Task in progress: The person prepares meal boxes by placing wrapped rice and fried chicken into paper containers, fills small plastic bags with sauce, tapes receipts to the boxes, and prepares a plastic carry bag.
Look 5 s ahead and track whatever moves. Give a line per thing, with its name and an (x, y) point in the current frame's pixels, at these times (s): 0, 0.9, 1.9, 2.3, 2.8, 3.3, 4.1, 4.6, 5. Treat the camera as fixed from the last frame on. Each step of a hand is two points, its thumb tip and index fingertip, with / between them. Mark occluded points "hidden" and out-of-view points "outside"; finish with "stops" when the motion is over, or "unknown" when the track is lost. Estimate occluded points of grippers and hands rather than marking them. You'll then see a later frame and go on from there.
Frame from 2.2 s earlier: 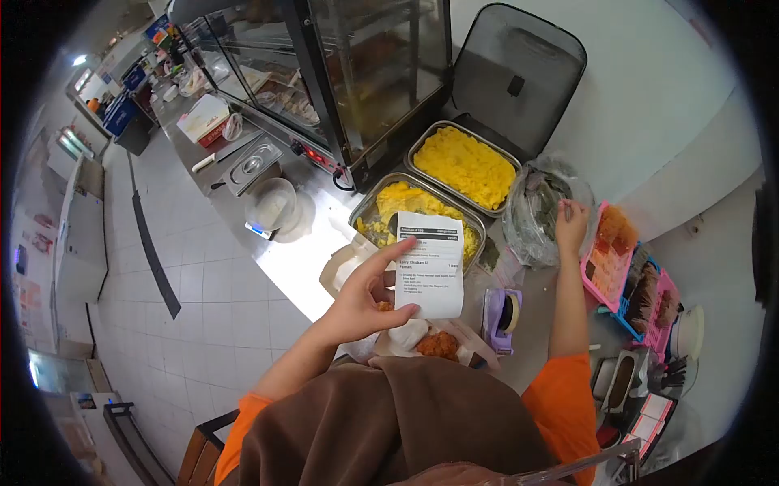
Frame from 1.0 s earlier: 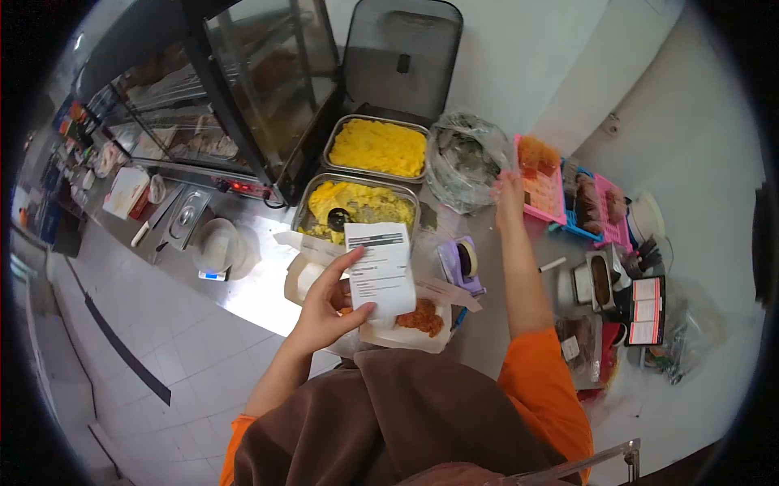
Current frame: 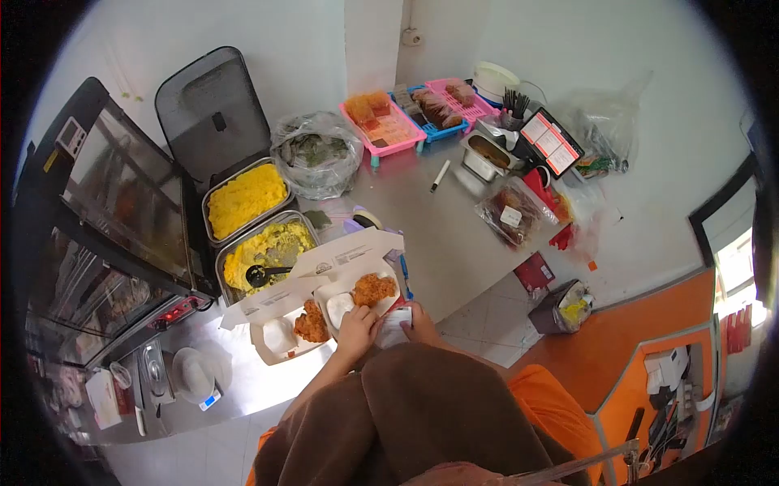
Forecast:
white printed order receipt: (394, 326) hidden hidden hidden hidden hidden (445, 308) stops
steel sauce pan: (489, 151) (489, 151) (487, 162) stops
left hand: (381, 322)/(377, 320) (337, 218)/(323, 224) (320, 189)/(307, 191) (340, 191)/(337, 202) (327, 214)/(320, 210) (388, 150)/(383, 152) (532, 200)/(529, 207) (530, 194)/(525, 193) (521, 209)/(526, 202)
right hand: (401, 327)/(406, 306) (550, 217)/(551, 212) (499, 183)/(494, 184) (522, 206)/(516, 209) (538, 215)/(535, 216) (540, 190)/(537, 185) (530, 216)/(518, 206) (528, 209)/(523, 212) (531, 212)/(527, 209)

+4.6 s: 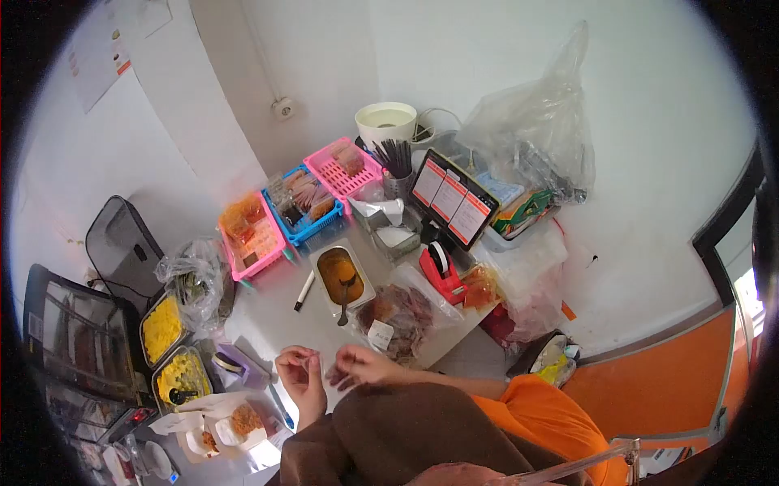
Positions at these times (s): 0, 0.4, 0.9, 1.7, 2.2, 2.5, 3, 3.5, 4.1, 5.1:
small clear plastic sauce cup: (319, 364) (321, 372) (351, 366) (334, 357) (337, 354) (339, 352) (302, 352) (285, 352) (315, 428) outside
left hand: (315, 357)/(299, 363) (317, 371)/(313, 368) (355, 367)/(347, 363) (338, 356)/(339, 360) (336, 357)/(334, 366) (351, 360)/(336, 330) (316, 353)/(295, 332) (299, 354)/(279, 336) (328, 431)/(291, 406) outside
right hand: (338, 364)/(335, 365) (343, 366)/(340, 361) (357, 367)/(355, 359) (346, 361)/(348, 357) (344, 355)/(337, 341) (349, 353)/(338, 335) (359, 307)/(344, 297) (350, 308)/(336, 302) (322, 424)/(309, 420) outside

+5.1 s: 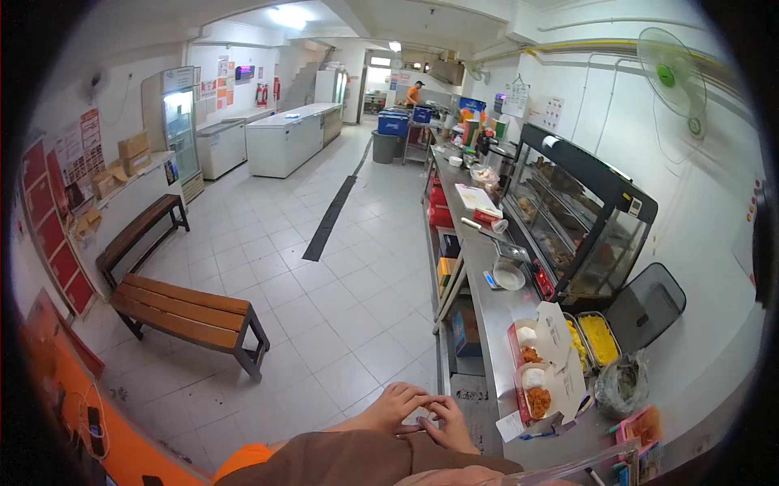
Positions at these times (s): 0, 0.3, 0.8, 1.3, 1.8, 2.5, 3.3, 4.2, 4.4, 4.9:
small clear plastic sauce cup: (420, 416) (422, 408) (402, 376) (405, 362) (398, 367) (414, 324) (507, 438) outside outside outside
left hand: (421, 425)/(432, 399) (428, 418)/(431, 389) (417, 385)/(403, 358) (417, 367)/(402, 347) (409, 371)/(397, 352) (417, 344)/(403, 255) (495, 448)/(538, 412) outside outside outside
right hand: (421, 420)/(423, 406) (438, 407)/(436, 399) (436, 429)/(432, 425) (418, 419)/(415, 418) (417, 418)/(415, 419) (463, 448)/(462, 455) (498, 462)/(502, 450) outside outside outside

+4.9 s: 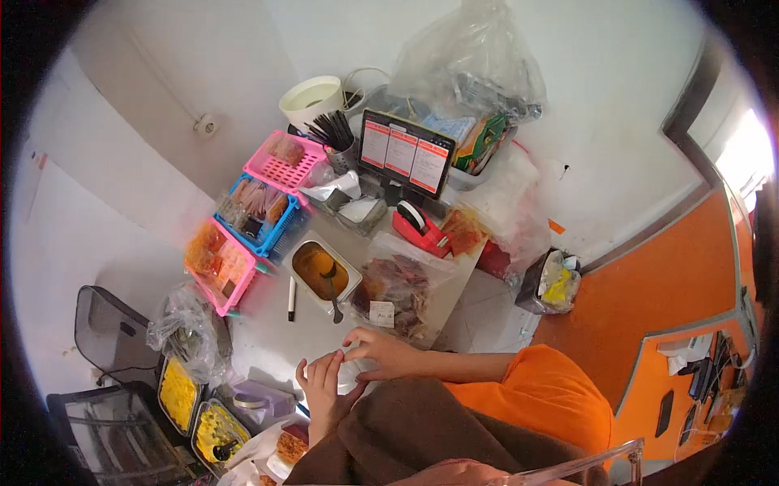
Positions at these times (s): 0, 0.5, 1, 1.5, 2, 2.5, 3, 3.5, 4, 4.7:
small clear plastic sauce cup: (347, 374) (383, 410) (503, 411) (588, 415) (595, 421) stops
left hand: (358, 382)/(337, 353) (391, 415)/(380, 394) (501, 420)/(514, 398) (582, 423)/(596, 405) (591, 430)/(602, 410) stops
right hand: (361, 378)/(343, 361) (407, 410)/(400, 400) (614, 435)/(618, 431) (688, 389)/(692, 386) (702, 350)/(710, 344) (705, 345)/(709, 344) stops

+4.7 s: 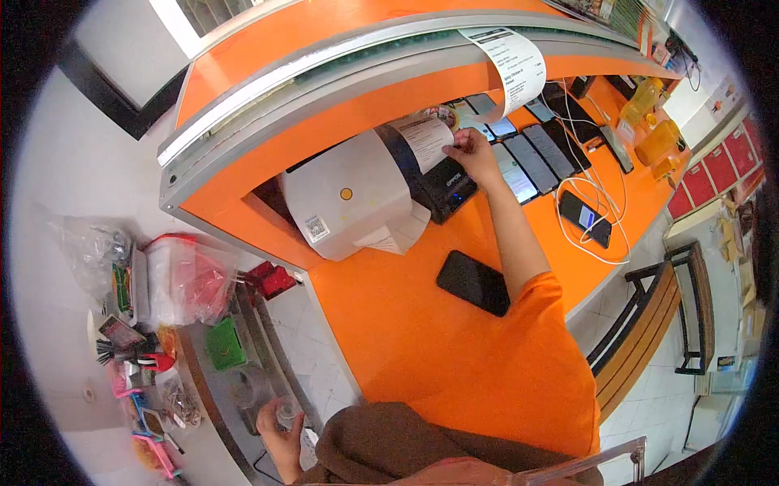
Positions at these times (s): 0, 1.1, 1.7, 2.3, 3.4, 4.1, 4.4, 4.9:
small clear plastic sauce cup: (286, 413) hidden outside outside (185, 482) stops
left hand: (303, 419)/(279, 405) outside outside outside (185, 478)/(178, 478) (186, 471)/(182, 474) stops

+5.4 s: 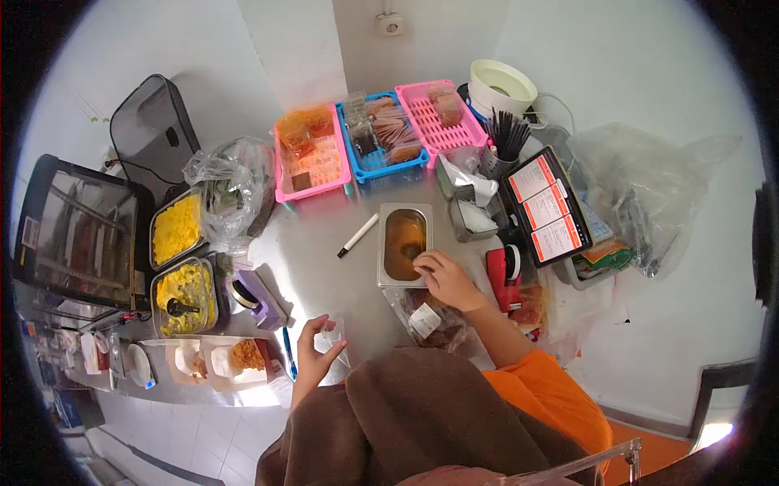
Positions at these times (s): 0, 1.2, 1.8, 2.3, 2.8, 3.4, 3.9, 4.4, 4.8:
dark sauce ladle: (422, 262) (424, 265) (444, 251) (462, 227) (450, 272) (453, 211) (424, 262) (454, 239) (455, 288)
small clear plastic sauce cup: (329, 338) (359, 304) (363, 298) (389, 256) (391, 248) (385, 238) (340, 269) (365, 265) (391, 262)
left hand: (346, 343)/(327, 318) (376, 314)/(355, 284) (378, 309)/(359, 279) (405, 273)/(384, 244) (409, 258)/(385, 228) (400, 253)/(374, 226) (359, 279)/(330, 255) (382, 276)/(354, 250) (405, 274)/(378, 245)
right hand: (423, 266)/(422, 260) (429, 267)/(429, 262) (473, 239)/(472, 242) (499, 218)/(495, 217) (477, 293)/(484, 286) (502, 215)/(497, 212) (432, 257)/(431, 254) (493, 231)/(490, 228) (488, 301)/(495, 292)

